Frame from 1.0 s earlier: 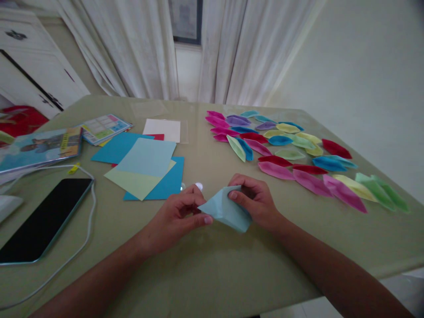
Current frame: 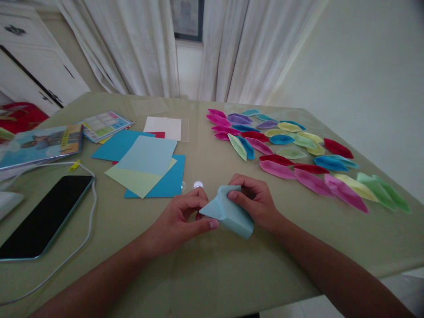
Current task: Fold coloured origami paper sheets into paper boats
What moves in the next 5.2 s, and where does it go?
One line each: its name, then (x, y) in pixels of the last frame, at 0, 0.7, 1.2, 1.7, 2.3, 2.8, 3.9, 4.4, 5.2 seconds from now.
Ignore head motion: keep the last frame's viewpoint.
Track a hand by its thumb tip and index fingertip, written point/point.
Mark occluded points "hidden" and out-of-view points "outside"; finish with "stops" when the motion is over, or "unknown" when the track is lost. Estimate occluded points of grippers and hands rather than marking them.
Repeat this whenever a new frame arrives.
left hand: (220, 224)/(215, 224) (221, 224)/(217, 223) (222, 226)/(217, 223) (218, 225)/(216, 224) (215, 227)/(213, 212) (211, 210)/(211, 199) (211, 201)/(201, 200) (210, 201)/(199, 194) (211, 205)/(211, 200)
right hand: (227, 193)/(228, 194) (228, 194)/(229, 196) (228, 195)/(228, 197) (230, 196)/(231, 197) (230, 200)/(231, 200) (229, 212)/(231, 208) (226, 211)/(229, 208) (224, 210)/(226, 206) (223, 207)/(224, 202)

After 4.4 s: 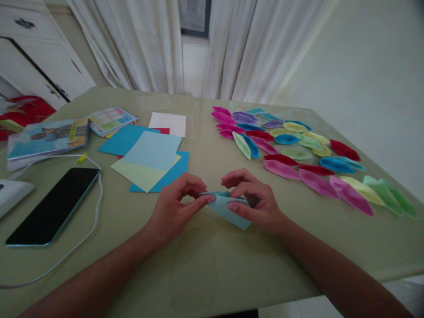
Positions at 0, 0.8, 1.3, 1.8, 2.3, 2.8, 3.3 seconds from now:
light blue folded paper boat: (227, 207) (231, 208) (228, 210) (226, 214) (227, 218) (227, 220) (230, 222)
left hand: (214, 198)/(203, 190) (215, 201)/(215, 197) (213, 197)/(209, 186) (215, 202)/(217, 193) (218, 207)/(220, 202) (222, 216)/(222, 204) (219, 208)/(215, 203)

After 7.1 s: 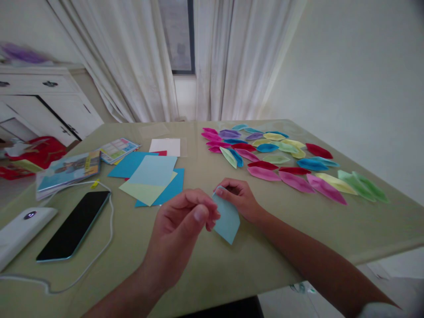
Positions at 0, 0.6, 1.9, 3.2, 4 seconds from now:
light blue folded paper boat: (227, 217) (218, 220) (224, 219) (225, 226) (221, 222)
left hand: (211, 206)/(211, 210) (211, 202)/(208, 203) (210, 202)/(214, 209) (211, 207)/(218, 199) (209, 204)/(215, 202)
right hand: (216, 191)/(216, 194) (214, 198)/(218, 195) (215, 195)/(212, 190) (219, 204)/(217, 199) (212, 207)/(211, 201)

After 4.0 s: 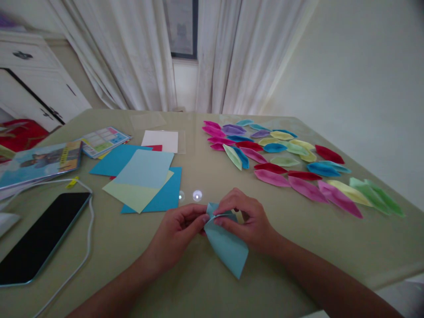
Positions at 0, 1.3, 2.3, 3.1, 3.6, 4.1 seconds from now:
light blue folded paper boat: (227, 241) (230, 244) (213, 205) (209, 216) (211, 220) (210, 233)
left hand: (211, 216)/(218, 213) (217, 224)/(222, 223) (208, 209)/(204, 211) (218, 232)/(216, 235) (220, 235)/(217, 243) (212, 219)/(214, 225)
right hand: (215, 221)/(215, 215) (214, 217)/(216, 206) (222, 199)/(224, 197) (221, 202)/(232, 222) (220, 207)/(239, 224) (216, 212)/(238, 227)

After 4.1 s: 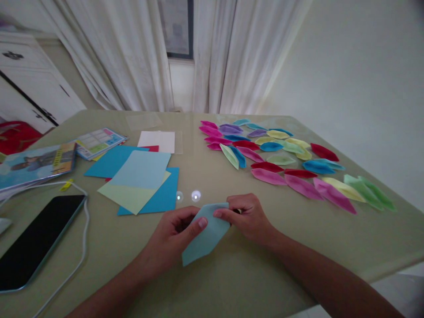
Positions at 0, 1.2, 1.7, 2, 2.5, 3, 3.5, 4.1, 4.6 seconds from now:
light blue folded paper boat: (207, 232) (208, 187) (207, 187) (202, 193) (203, 197) (200, 196) (204, 195) (203, 197) (203, 199)
left hand: (209, 219)/(211, 225) (190, 199)/(187, 192) (185, 198)/(191, 194) (184, 200)/(190, 198) (185, 203)/(191, 199) (183, 205)/(189, 197) (188, 203)/(190, 204) (190, 198)/(192, 202) (195, 209)/(195, 204)
right hand: (212, 211)/(235, 226) (225, 183)/(228, 176) (220, 191)/(223, 185) (218, 198)/(212, 193) (216, 201)/(210, 195) (220, 196)/(216, 194) (220, 197)/(217, 191) (217, 197)/(216, 201) (214, 201)/(216, 201)

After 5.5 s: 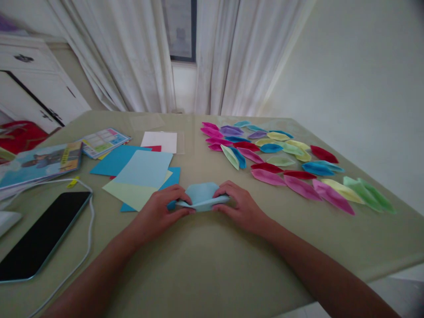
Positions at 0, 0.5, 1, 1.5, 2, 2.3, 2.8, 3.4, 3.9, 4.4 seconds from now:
left hand: (193, 208)/(191, 206) (194, 208)/(192, 211) (195, 208)/(191, 216) (192, 203)/(192, 204) (188, 196)/(186, 206) (189, 197)/(189, 200) (189, 199)/(191, 199) (188, 196)/(189, 199) (192, 203)/(192, 204) (194, 203)/(193, 211)
right hand: (213, 204)/(215, 199) (219, 194)/(219, 204) (220, 193)/(222, 204) (217, 197)/(217, 198) (220, 192)/(220, 190) (221, 191)/(219, 195) (217, 196)/(218, 198) (219, 194)/(220, 194) (217, 197)/(219, 200) (214, 201)/(216, 208)

